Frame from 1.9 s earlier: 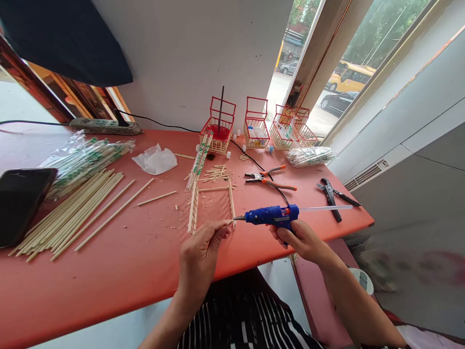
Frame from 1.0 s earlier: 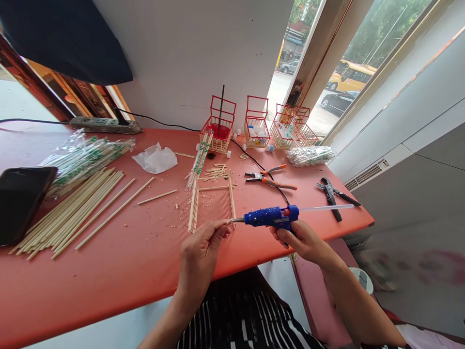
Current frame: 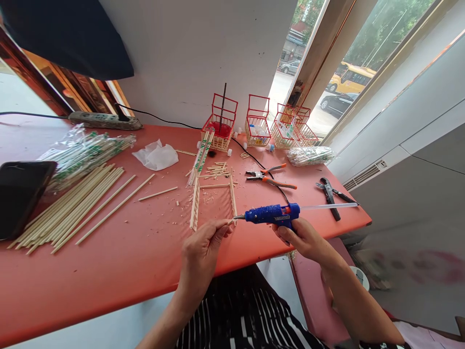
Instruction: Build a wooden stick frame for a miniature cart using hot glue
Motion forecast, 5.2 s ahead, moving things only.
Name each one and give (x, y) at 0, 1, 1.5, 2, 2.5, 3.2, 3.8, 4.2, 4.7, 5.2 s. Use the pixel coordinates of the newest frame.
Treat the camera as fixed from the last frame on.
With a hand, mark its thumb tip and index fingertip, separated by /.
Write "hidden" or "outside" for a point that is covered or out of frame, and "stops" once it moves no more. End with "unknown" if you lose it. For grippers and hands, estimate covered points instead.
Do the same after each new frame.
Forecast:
blue hot glue gun: (275, 214) (273, 216) (274, 216) (272, 218) (276, 223) (286, 173) (282, 175) stops
short wooden stick: (230, 224) (230, 226) (225, 228) (229, 229) (227, 228) (229, 233) (230, 236) (230, 234) (226, 231) (212, 233)
left hand: (227, 226)/(233, 227) (229, 228)/(236, 227) (226, 227)/(234, 229) (230, 231)/(235, 230) (227, 230)/(231, 229) (227, 238)/(229, 236) (230, 231)/(232, 228) (231, 234)/(233, 230) (192, 245)/(192, 238) (192, 232)/(191, 233)
right hand: (277, 227)/(273, 234) (274, 228)/(272, 234) (275, 229)/(273, 234) (273, 231)/(271, 235) (278, 235)/(275, 239) (293, 181)/(288, 171) (293, 177)/(287, 169) (233, 246)/(236, 237) (227, 239)/(229, 240) (219, 232)/(224, 234)

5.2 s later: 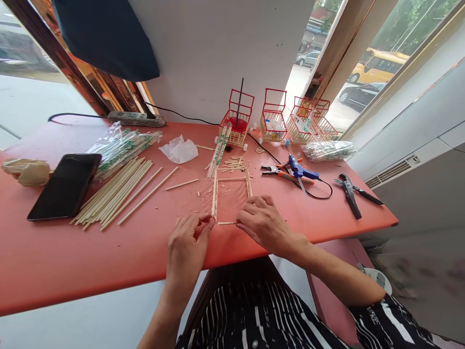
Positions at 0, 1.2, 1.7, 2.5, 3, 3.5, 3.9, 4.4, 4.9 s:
right hand: (237, 223)/(241, 225) (238, 216)/(238, 220) (236, 216)/(237, 220) (236, 215)/(236, 219) (234, 215)/(236, 220) stops

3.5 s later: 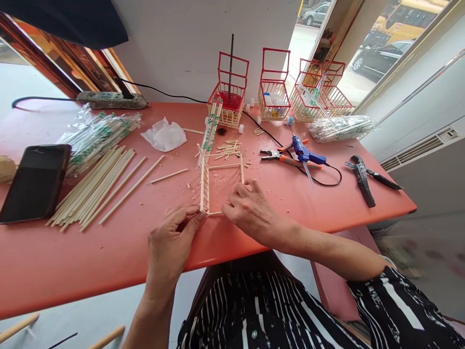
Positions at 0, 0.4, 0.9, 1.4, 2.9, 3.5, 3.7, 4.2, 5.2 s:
right hand: (229, 208)/(232, 213) (229, 208)/(231, 212) (228, 207)/(230, 211) (227, 207)/(229, 211) (228, 207)/(230, 211) (239, 201)/(238, 198) (234, 206)/(231, 208) (224, 207)/(228, 212) (221, 204)/(226, 209)

